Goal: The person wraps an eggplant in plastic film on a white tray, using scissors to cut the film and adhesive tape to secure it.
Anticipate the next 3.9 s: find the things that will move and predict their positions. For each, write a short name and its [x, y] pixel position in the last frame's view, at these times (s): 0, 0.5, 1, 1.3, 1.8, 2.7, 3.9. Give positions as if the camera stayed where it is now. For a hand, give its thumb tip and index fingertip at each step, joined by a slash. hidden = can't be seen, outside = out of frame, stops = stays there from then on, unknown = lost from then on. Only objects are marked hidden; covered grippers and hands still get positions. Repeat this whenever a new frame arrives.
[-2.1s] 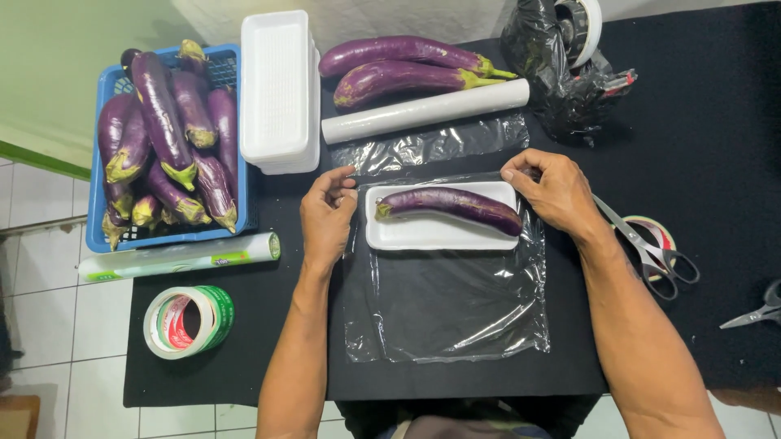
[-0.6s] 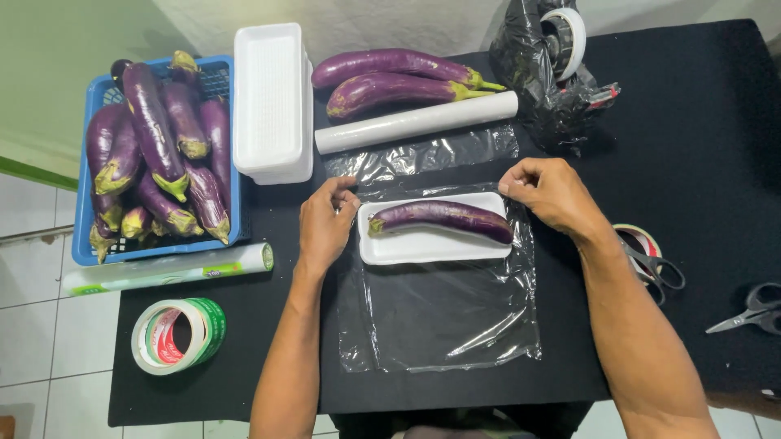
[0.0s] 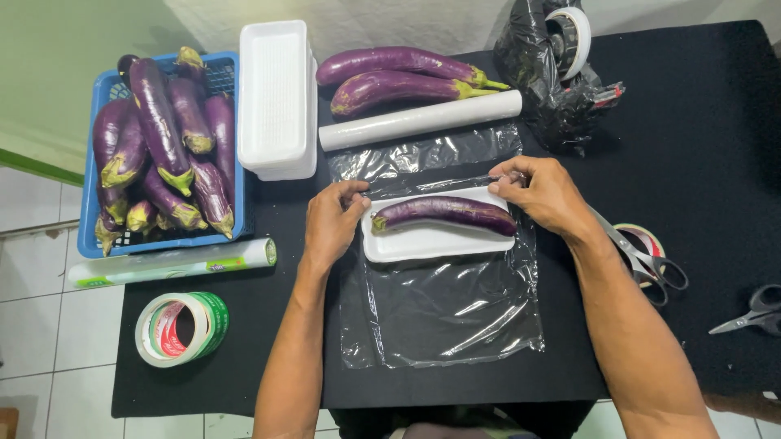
left hand: [364, 202]/[367, 187] [361, 196]/[365, 192] [360, 197]/[364, 194] [360, 197]/[364, 193] [361, 194]/[366, 190] [398, 189]/[398, 183] [354, 191]/[357, 188]
right hand: [496, 189]/[494, 175] [505, 188]/[499, 167] [445, 252]/[440, 197] [455, 227]/[464, 180] [511, 176]/[511, 169] [455, 256]/[444, 190] [513, 168]/[512, 161]

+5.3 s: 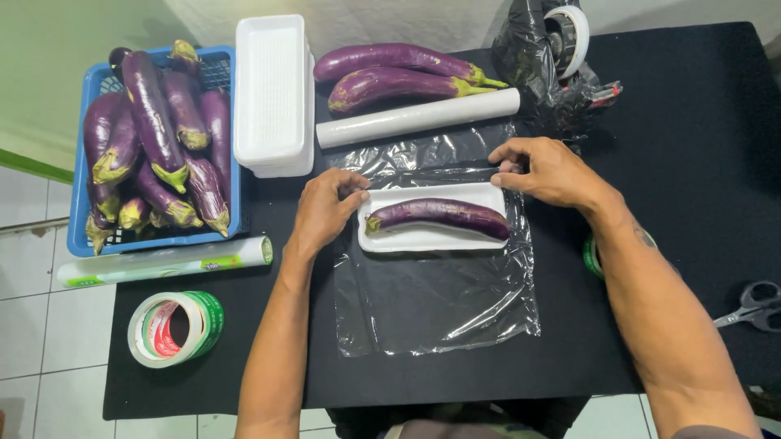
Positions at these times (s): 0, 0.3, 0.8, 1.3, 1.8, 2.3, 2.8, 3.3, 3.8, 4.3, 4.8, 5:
left hand: [364, 195]/[367, 184] [355, 198]/[363, 196] [332, 210]/[352, 214] [374, 192]/[374, 196] [359, 197]/[361, 177] [348, 206]/[349, 186] [346, 201]/[353, 195] [339, 215]/[352, 220] [370, 204]/[365, 203] [363, 189]/[364, 201] [391, 216]/[391, 193] [394, 218]/[392, 193]
right hand: [498, 183]/[493, 162] [505, 178]/[496, 180] [514, 195]/[494, 195] [479, 176]/[475, 178] [483, 188]/[486, 188] [484, 187]/[483, 188] [486, 188]/[483, 187] [485, 188]/[482, 187] [454, 234]/[458, 201] [445, 227]/[457, 201] [492, 229]/[493, 217] [534, 195]/[531, 180]

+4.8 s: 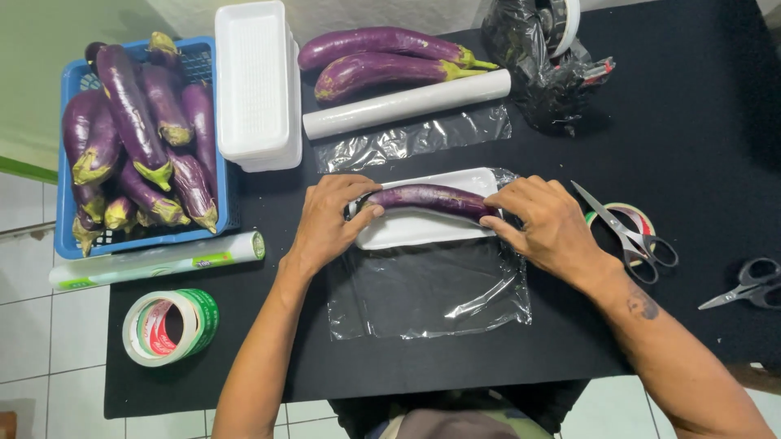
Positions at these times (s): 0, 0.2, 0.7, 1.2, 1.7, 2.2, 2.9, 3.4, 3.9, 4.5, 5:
white foam tray with an eggplant: [427, 210] [430, 209] [429, 213] [429, 213] [429, 213] [429, 213] [429, 213] [429, 213] [429, 213] [429, 213] [440, 250]
cut sheet of clear plastic film: [427, 257] [429, 256] [430, 254] [429, 257] [433, 258] [435, 274] [446, 284] [436, 238] stops
left hand: [382, 208]/[380, 185] [385, 209]/[382, 185] [355, 229]/[340, 215] [338, 343]/[337, 328] [338, 329]/[341, 341] [338, 352]/[331, 342] [329, 321]/[329, 325] [328, 218]/[329, 218] [463, 203]/[455, 202] [407, 227]/[393, 223] [394, 218]/[381, 225]
right hand: [485, 217]/[485, 205] [527, 181]/[524, 165] [545, 239]/[547, 242] [538, 311]/[539, 321] [535, 309]/[544, 317] [545, 330]/[552, 332] [580, 303]/[580, 285] [518, 192]/[519, 189] [524, 189]/[526, 180] [465, 210]/[466, 211] [463, 207]/[467, 211]

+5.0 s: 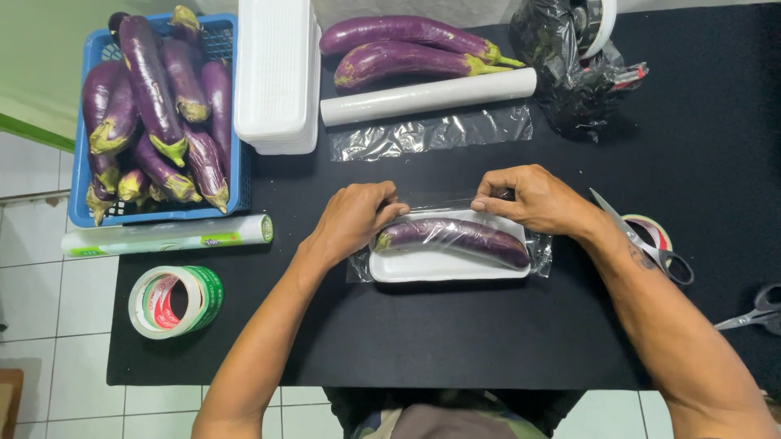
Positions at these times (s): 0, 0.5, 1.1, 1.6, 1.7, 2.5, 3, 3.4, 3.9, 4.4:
white foam tray with an eggplant: [449, 245] [445, 248] [455, 289] [452, 288] [453, 287] [458, 279] [459, 287] [460, 287] [474, 288] [473, 287]
cut sheet of clear plastic film: [448, 239] [445, 245] [458, 293] [452, 290] [453, 289] [458, 279] [456, 285] [455, 287] [475, 287] [475, 287]
left hand: [405, 210]/[391, 216] [409, 237]/[390, 238] [412, 311]/[393, 308] [413, 296]/[385, 299] [408, 291]/[384, 294] [404, 270]/[392, 278] [400, 282]/[380, 294] [364, 243]/[364, 251] [467, 283]/[456, 276] [464, 279]/[452, 285]
right hand: [476, 204]/[480, 209] [497, 241]/[492, 241] [507, 310]/[509, 308] [503, 295]/[508, 297] [502, 288]/[508, 292] [495, 260]/[502, 264] [498, 275]/[518, 272] [498, 272]/[518, 272] [498, 277]/[508, 277] [498, 279]/[510, 279]

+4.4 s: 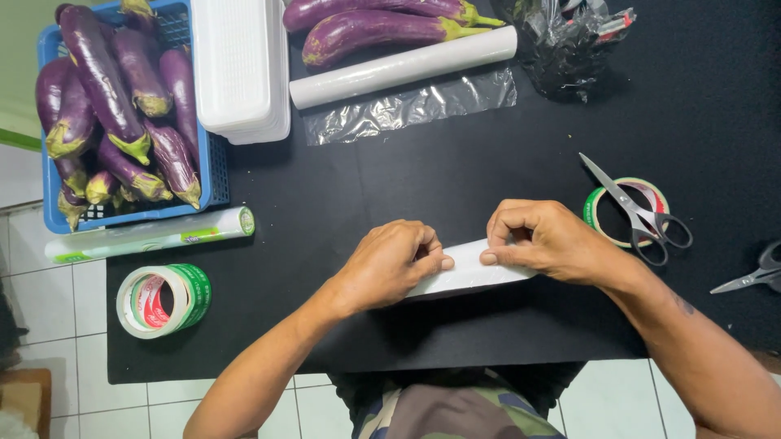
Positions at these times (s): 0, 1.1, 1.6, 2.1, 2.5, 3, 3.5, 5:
white foam tray with an eggplant: [459, 270] [445, 256] [420, 248] [413, 250] [412, 248] [412, 252] [413, 251] [427, 257]
cut sheet of clear plastic film: [459, 270] [443, 258] [420, 253] [410, 252] [409, 249] [408, 253] [410, 254] [427, 263]
left hand: [446, 263]/[435, 269] [458, 259]/[464, 241] [407, 193]/[422, 176] [397, 182]/[421, 169] [394, 182]/[421, 172] [390, 184]/[420, 174] [387, 179]/[417, 169] [452, 254]/[421, 177]
right hand: [484, 259]/[496, 258] [500, 205]/[500, 201] [461, 193]/[449, 178] [430, 163]/[437, 167] [432, 147]/[431, 162] [445, 164]/[445, 166] [445, 140]/[446, 150] [414, 158]/[421, 166]

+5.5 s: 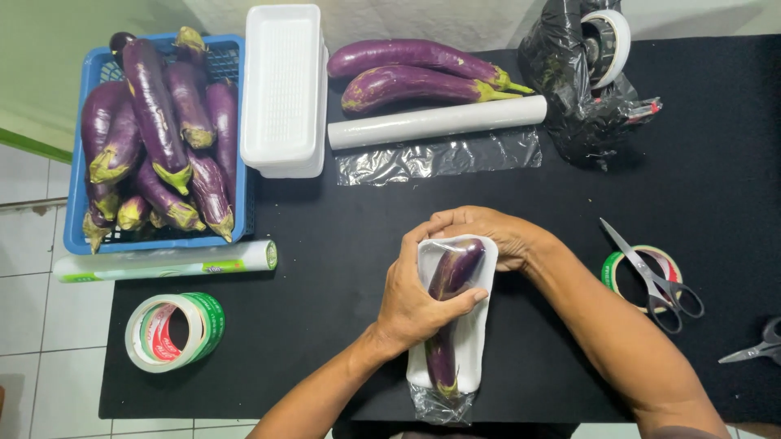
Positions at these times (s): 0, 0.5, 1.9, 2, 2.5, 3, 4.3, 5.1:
white foam tray with an eggplant: [450, 311] [418, 277] [458, 336] [460, 309] [449, 294] [447, 307] [444, 316] [417, 290]
cut sheet of clear plastic film: [449, 318] [420, 287] [458, 336] [462, 304] [456, 287] [449, 303] [444, 314] [417, 290]
left hand: [485, 298]/[436, 220] [440, 249]/[392, 207] [432, 345]/[488, 311] [440, 325]/[488, 286] [434, 305]/[476, 269] [469, 326]/[462, 242] [465, 314]/[411, 224] [438, 266]/[403, 228]
right hand: [426, 237]/[426, 243] [438, 193]/[414, 204] [434, 275]/[449, 273] [491, 213]/[475, 195] [494, 210]/[505, 214] [476, 233]/[480, 233] [429, 249]/[444, 258] [443, 201]/[418, 211]

